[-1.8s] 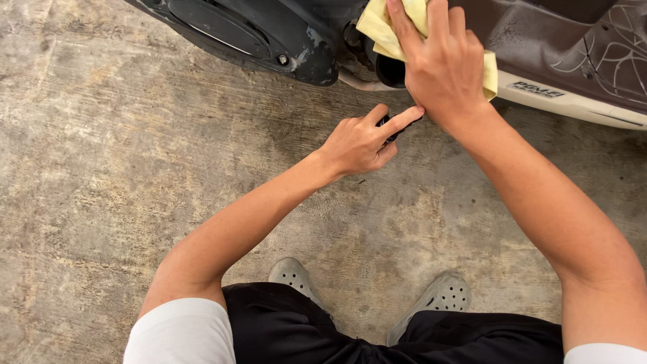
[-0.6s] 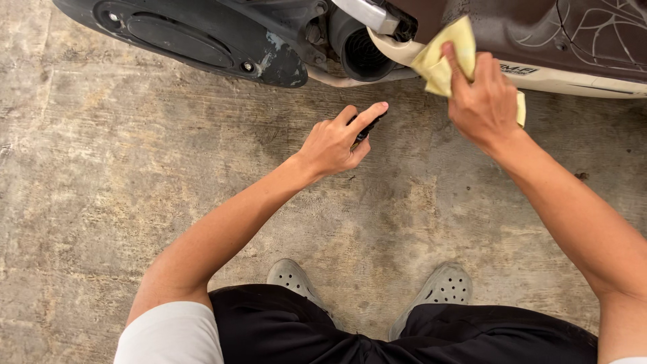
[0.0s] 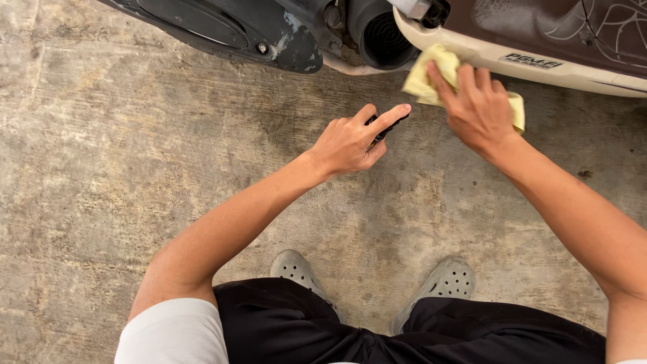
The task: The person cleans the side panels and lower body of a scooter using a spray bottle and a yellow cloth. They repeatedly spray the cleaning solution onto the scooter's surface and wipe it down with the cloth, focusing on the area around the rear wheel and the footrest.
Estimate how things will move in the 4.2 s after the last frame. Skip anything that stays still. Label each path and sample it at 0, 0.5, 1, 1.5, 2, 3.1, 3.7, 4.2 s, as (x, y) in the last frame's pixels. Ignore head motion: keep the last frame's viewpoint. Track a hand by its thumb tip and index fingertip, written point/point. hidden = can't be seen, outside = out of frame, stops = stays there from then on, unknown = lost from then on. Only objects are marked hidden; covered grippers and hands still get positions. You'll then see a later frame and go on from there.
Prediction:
yellow cloth: (445, 81) (429, 77) (437, 89) (405, 88) (410, 74) (470, 80) (469, 77) (510, 48)
small black spray bottle: (380, 129) (385, 131) (384, 122) (377, 76) (360, 94) (383, 113) (388, 124) (388, 124)
left hand: (380, 142)/(406, 107) (382, 143)/(409, 109) (386, 131)/(405, 89) (382, 85)/(393, 33) (364, 99)/(374, 53) (385, 121)/(405, 79) (388, 132)/(411, 91) (387, 133)/(412, 94)
right hand: (450, 87)/(427, 60) (437, 84)/(415, 57) (449, 103)/(430, 72) (415, 104)/(389, 76) (418, 80)/(401, 51) (467, 86)/(450, 68) (463, 90)/(464, 57) (504, 57)/(509, 44)

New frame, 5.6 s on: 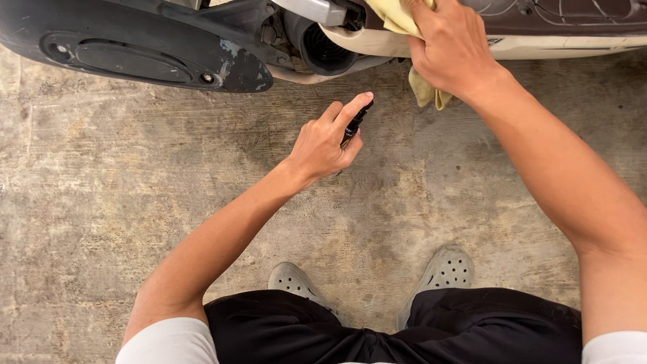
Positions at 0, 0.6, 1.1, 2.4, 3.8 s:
yellow cloth: (409, 25) (436, 27) (445, 63) (396, 39) (446, 94)
small black spray bottle: (353, 126) (353, 128) (352, 131) (355, 130) (336, 123)
left hand: (356, 133)/(367, 92) (354, 136)/(365, 95) (355, 136)/(367, 95) (359, 137)/(369, 96) (347, 122)/(338, 83)
right hand: (417, 30)/outside (450, 44)/(449, 32) (428, 40)/(423, 47) (390, 50)/(392, 40) (451, 102)/(425, 75)

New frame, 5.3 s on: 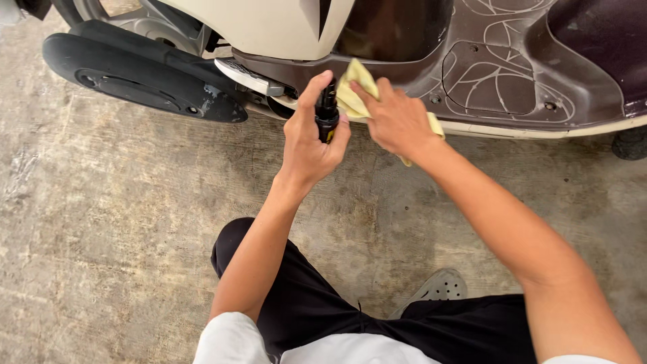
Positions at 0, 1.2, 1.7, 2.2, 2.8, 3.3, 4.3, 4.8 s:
yellow cloth: (361, 91) (465, 96) (388, 108) (448, 112) (404, 119) (421, 109) (417, 83) (400, 83)
small black spray bottle: (327, 113) (326, 107) (319, 104) (313, 98) (308, 92) (304, 89) (306, 92) (283, 86)
left hand: (341, 114)/(322, 72) (339, 109)/(325, 64) (334, 102)/(313, 62) (334, 96)/(311, 55) (330, 93)/(298, 54) (325, 95)/(295, 49) (327, 94)/(299, 51) (304, 83)/(264, 45)
right hand: (371, 116)/(355, 82) (459, 106)/(467, 102) (377, 127)/(383, 114) (432, 133)/(440, 130) (402, 135)/(385, 112) (402, 119)/(377, 113) (410, 103)/(412, 80) (393, 108)/(386, 69)

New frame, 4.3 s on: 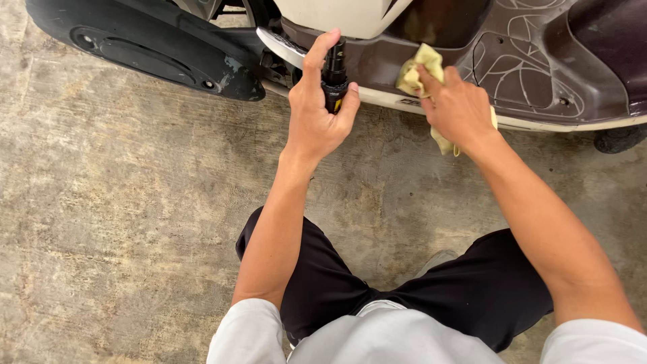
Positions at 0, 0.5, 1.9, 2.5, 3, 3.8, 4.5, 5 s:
yellow cloth: (425, 76) (412, 75) (439, 13) (424, 14) (432, 20) (412, 79) (419, 49) (437, 31)
small black spray bottle: (334, 81) (314, 74) (363, 90) (369, 83) (372, 90) (401, 77) (397, 93) (395, 95)
left hand: (353, 84)/(332, 37) (333, 71)/(301, 29) (377, 95)/(371, 46) (381, 90)/(377, 39) (383, 96)/(384, 45) (410, 83)/(406, 39) (406, 95)/(407, 50) (403, 98)/(406, 53)
right hand: (418, 95)/(420, 72) (402, 99)/(401, 60) (429, 28)/outside (399, 25)/(405, 3) outside (400, 105)/(404, 63) (411, 77)/(422, 25) (424, 55)/outside

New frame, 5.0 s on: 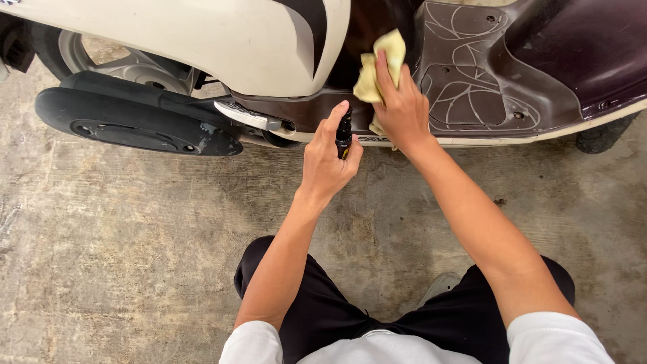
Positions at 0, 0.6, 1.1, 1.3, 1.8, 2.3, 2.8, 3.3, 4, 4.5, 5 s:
yellow cloth: (380, 71) (411, 47) (408, 29) (396, 73) (374, 69) (414, 76) (402, 34) (366, 68) (393, 103) (361, 99) (365, 98)
left hand: (354, 135)/(343, 100) (354, 136)/(344, 101) (356, 138)/(346, 102) (358, 138)/(350, 103) (356, 139)/(348, 104) (357, 141)/(350, 105) (356, 139)/(348, 106) (356, 149)/(349, 114) (353, 144)/(344, 108) (350, 137)/(341, 102) (353, 139)/(345, 103)
right hand: (376, 91)/(379, 47) (404, 66)/(416, 15) (398, 43)/outside (408, 24)/(402, 43) (383, 83)/(368, 45) (398, 76)/(400, 68) (390, 41)/(404, 16) (376, 99)/(371, 51) (405, 126)/(395, 83) (376, 130)/(349, 93) (387, 118)/(358, 80)

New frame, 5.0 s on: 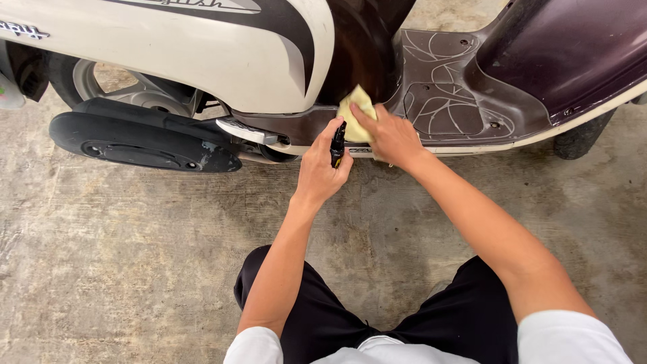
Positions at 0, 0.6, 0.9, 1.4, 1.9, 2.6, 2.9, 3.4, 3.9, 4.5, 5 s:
yellow cloth: (357, 114) (383, 123) (350, 99) (348, 79) (359, 95) (343, 76) (349, 124) (393, 145) (353, 140) (337, 149) (350, 150)
small black spray bottle: (337, 146) (333, 147) (336, 146) (342, 149) (343, 151) (374, 179) (375, 213) (354, 206) (334, 204) (341, 207) (346, 210)
left hand: (346, 150)/(338, 117) (342, 151)/(333, 117) (344, 151)/(336, 118) (349, 155)/(343, 120) (351, 155)/(345, 119) (383, 180)/(374, 145) (384, 210)/(369, 178) (365, 207)/(352, 176) (345, 206)/(331, 176) (352, 209)/(337, 181) (357, 212)/(344, 184)
right hand: (378, 132)/(350, 99) (394, 143)/(378, 107) (370, 126)/(349, 87) (363, 109)/(353, 61) (370, 119)/(360, 77) (365, 106)/(347, 64) (366, 137)/(343, 110) (393, 152)/(394, 126) (373, 158)/(348, 129) (357, 169)/(331, 141) (365, 171)/(351, 137)

